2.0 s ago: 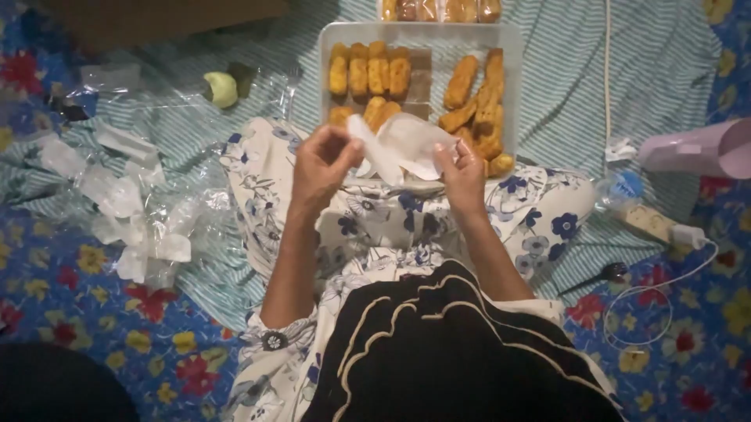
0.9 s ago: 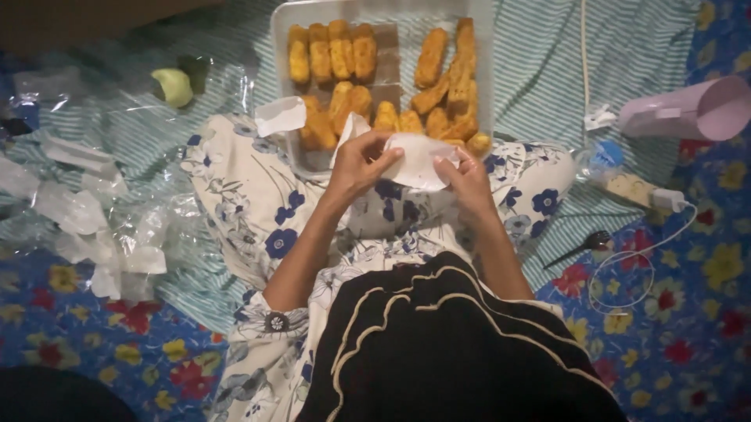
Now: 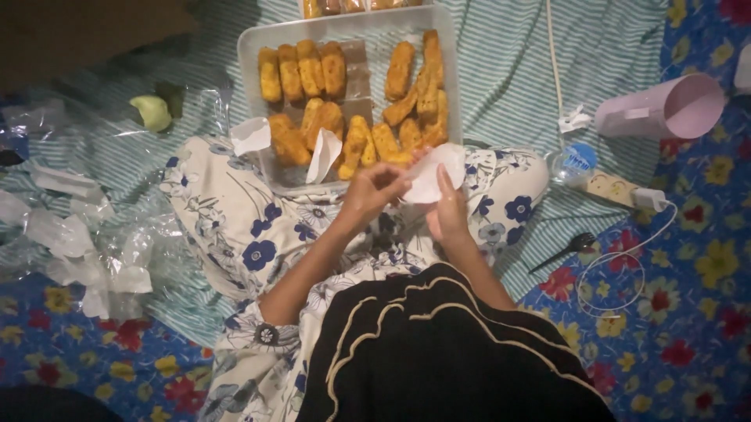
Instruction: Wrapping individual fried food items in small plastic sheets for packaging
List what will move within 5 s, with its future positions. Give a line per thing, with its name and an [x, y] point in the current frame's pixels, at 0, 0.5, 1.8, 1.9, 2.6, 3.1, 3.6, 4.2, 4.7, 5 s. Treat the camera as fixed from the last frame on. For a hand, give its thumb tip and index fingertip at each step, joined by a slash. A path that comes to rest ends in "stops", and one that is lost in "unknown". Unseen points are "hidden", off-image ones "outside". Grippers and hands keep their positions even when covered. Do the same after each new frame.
white oval paper liner: [433, 173] [469, 163] [373, 103] [374, 102] [371, 104] [379, 106] [382, 111] [357, 130] [366, 155] [362, 157]
golden fried food stick: [427, 91] [427, 91] hidden hidden [422, 95] [396, 104] [387, 109] [361, 126] [362, 156] [362, 164]
left hand: [409, 183]/[406, 173] [419, 133]/[416, 123] [367, 107]/[359, 98] [369, 106]/[361, 98] [370, 108]/[361, 94] [374, 113]/[371, 96] [374, 113]/[375, 94] [352, 133]/[354, 112] [350, 161]/[354, 138] [355, 164]/[349, 140]
right hand: [437, 165]/[431, 159] [477, 147]/[465, 135] [416, 94]/[427, 66] [414, 95]/[425, 68] [417, 101]/[423, 73] [392, 115]/[387, 70] [381, 119]/[387, 71] [358, 131]/[364, 90] [403, 131]/[354, 124] [401, 137]/[349, 133]

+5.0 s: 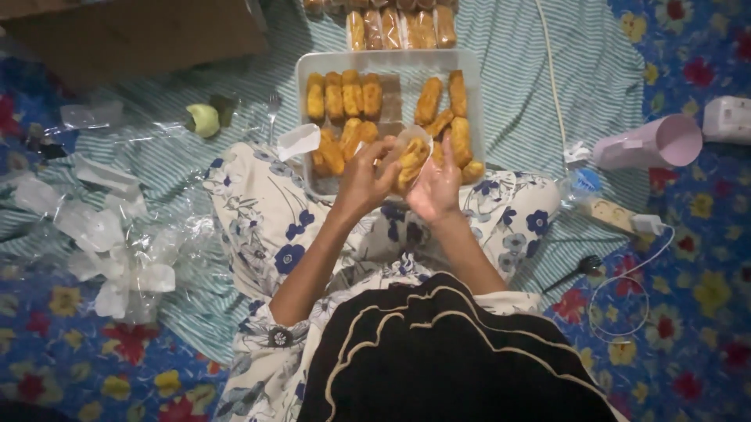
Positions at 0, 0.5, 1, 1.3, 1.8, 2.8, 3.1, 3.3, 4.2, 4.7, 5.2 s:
white oval paper liner: [411, 156] [430, 145] [429, 149] [430, 148] [427, 146] [422, 150] [409, 152] [408, 155] [391, 198] [345, 190] [236, 179]
golden fried food stick: [411, 162] [426, 151] [429, 155] [427, 154] [425, 151] [418, 155] [405, 155] [402, 159] [388, 198] [343, 191] [232, 180]
left hand: [401, 165]/[396, 143] [419, 176]/[409, 153] [426, 178]/[415, 156] [421, 177]/[409, 159] [424, 175]/[410, 155] [417, 183]/[411, 153] [404, 179]/[401, 151] [400, 183]/[400, 155] [395, 211]/[386, 186] [353, 207]/[339, 181] [245, 186]/[218, 172]
right hand: [451, 135]/[405, 130] [466, 139]/[429, 123] [464, 143]/[439, 125] [463, 147]/[434, 129] [459, 140]/[426, 123] [452, 140]/[407, 134] [419, 157]/[411, 138] [416, 164]/[413, 145] [405, 196]/[410, 179] [368, 169]/[369, 160] [322, 174]/[327, 161]

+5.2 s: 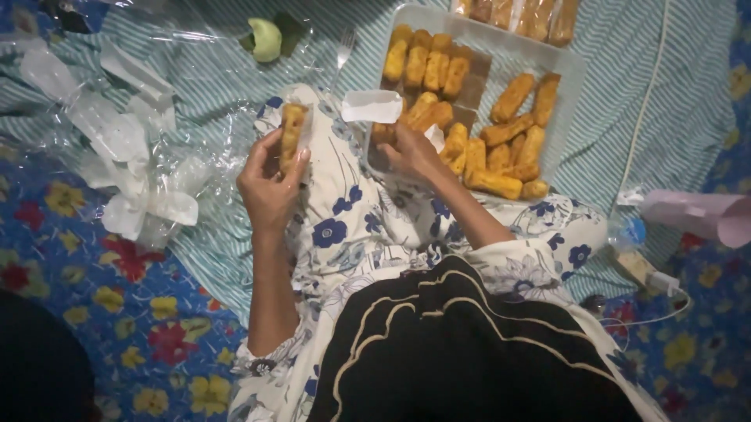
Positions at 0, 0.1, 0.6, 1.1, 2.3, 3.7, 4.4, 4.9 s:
white oval paper liner: [297, 138] [295, 134] [383, 132] [456, 73] [441, 77] stops
golden fried food stick: [291, 137] [290, 133] [379, 130] [453, 74] [440, 75] stops
small clear plastic wrapper: hidden hidden hidden hidden hidden [452, 172] [509, 200] [515, 203]
left hand: [308, 152]/[283, 128] [305, 150]/[281, 128] [388, 152]/[375, 123] [445, 94]/[437, 80] [342, 73]/[349, 53] [447, 154]/[449, 141] [514, 185]/[514, 185] [514, 182]/[517, 174]
right hand: [375, 147]/[384, 133] [378, 150]/[389, 138] [485, 164]/[489, 147] [558, 222]/[568, 211] [563, 209]/[565, 202] [512, 196]/[529, 161] [529, 206]/[530, 199] [535, 209]/[533, 208]

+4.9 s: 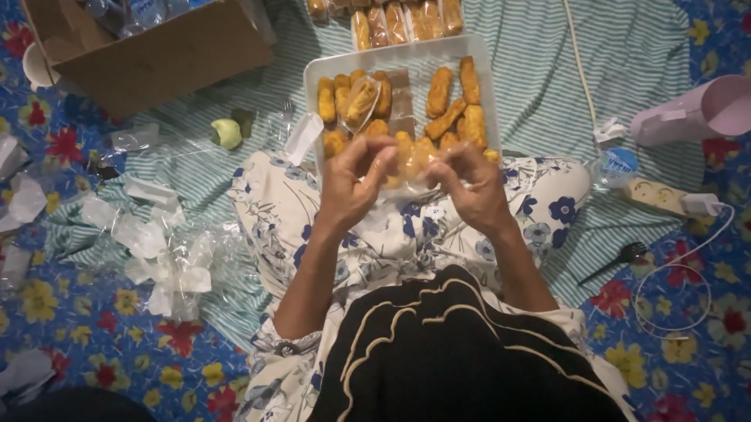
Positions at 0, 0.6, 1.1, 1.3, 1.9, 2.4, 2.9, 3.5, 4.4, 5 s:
small clear plastic wrapper: [408, 168] [414, 155] [421, 154] [428, 153] [417, 152] [417, 155] [417, 160] [415, 159] [400, 159] [396, 155]
left hand: [393, 151]/[398, 144] [362, 154]/[354, 141] [364, 142]/[360, 129] [391, 172]/[364, 120] [376, 161]/[357, 119] [378, 163]/[361, 121] [379, 162]/[374, 156] [370, 159]/[371, 160] [391, 157]/[390, 162] [375, 146]/[376, 160]
right hand: [429, 166]/[430, 167] [467, 145]/[470, 152] [474, 143]/[466, 162] [492, 139]/[478, 158] [457, 154]/[447, 159] [469, 146]/[453, 147] [470, 171]/[442, 160] [465, 173]/[441, 159] [414, 153]/[416, 141] [410, 132]/[412, 128]

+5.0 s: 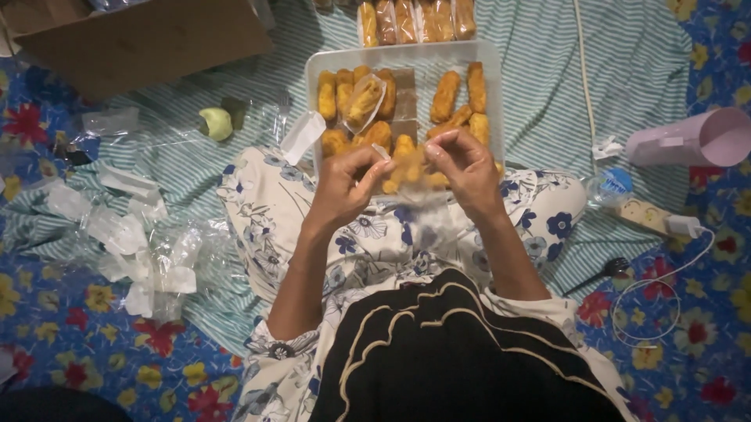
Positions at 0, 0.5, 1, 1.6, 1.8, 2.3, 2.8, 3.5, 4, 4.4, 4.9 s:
small clear plastic wrapper: [411, 171] [420, 174] [438, 167] [441, 165] [466, 162] [490, 195] [481, 192] [485, 193] [472, 165] [476, 170] [475, 172]
left hand: [391, 161]/[390, 176] [401, 158]/[397, 175] [407, 182]/[413, 158] [404, 184]/[405, 176] [376, 176]/[374, 167] [304, 87]/[309, 85] [297, 80]/[303, 72] [304, 81]/[307, 80] [450, 189]/[445, 181] [446, 189]/[444, 190] [428, 188]/[426, 178]
right hand: [428, 148]/[429, 143] [440, 146]/[429, 135] [457, 150]/[456, 143] [466, 150]/[464, 143] [487, 151]/[486, 147] [509, 168]/[508, 165] [498, 166]/[498, 163] [499, 167]/[500, 166] [495, 144]/[499, 141] [510, 150]/[502, 138] [507, 152]/[495, 140]

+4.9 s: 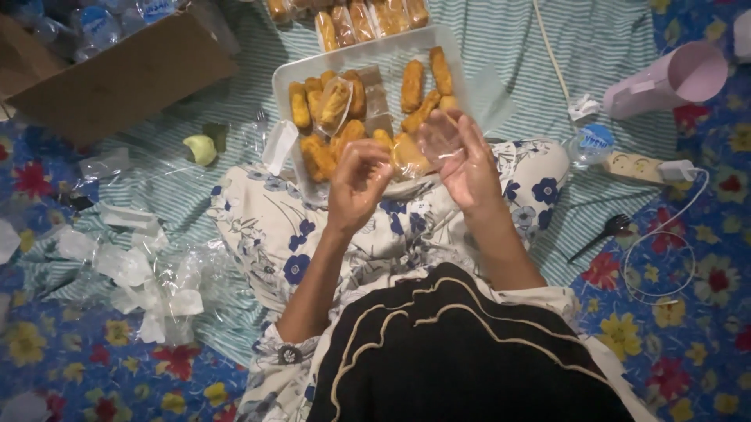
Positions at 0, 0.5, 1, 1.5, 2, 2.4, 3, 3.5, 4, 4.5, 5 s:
small clear plastic wrapper: [437, 143] [421, 144] [413, 149] [420, 150] [426, 158] [427, 158] [428, 146] [422, 144] [427, 143] [438, 139] [437, 143]
left hand: [391, 165]/[387, 156] [404, 177]/[402, 152] [409, 179]/[407, 167] [411, 181]/[410, 170] [413, 178]/[414, 177] [417, 182]/[417, 178] [383, 168]/[386, 156] [409, 169]/[422, 168] [403, 166]/[419, 156] [406, 174]/[429, 166] [410, 190]/[419, 166]
right hand: [465, 119]/[452, 110] [449, 120]/[436, 110] [439, 119]/[429, 111] [445, 121]/[442, 113] [459, 124]/[460, 120] [471, 123]/[473, 120] [491, 113]/[478, 117] [480, 115]/[435, 104] [444, 133]/[440, 105] [466, 125]/[472, 92] [466, 126]/[474, 95]

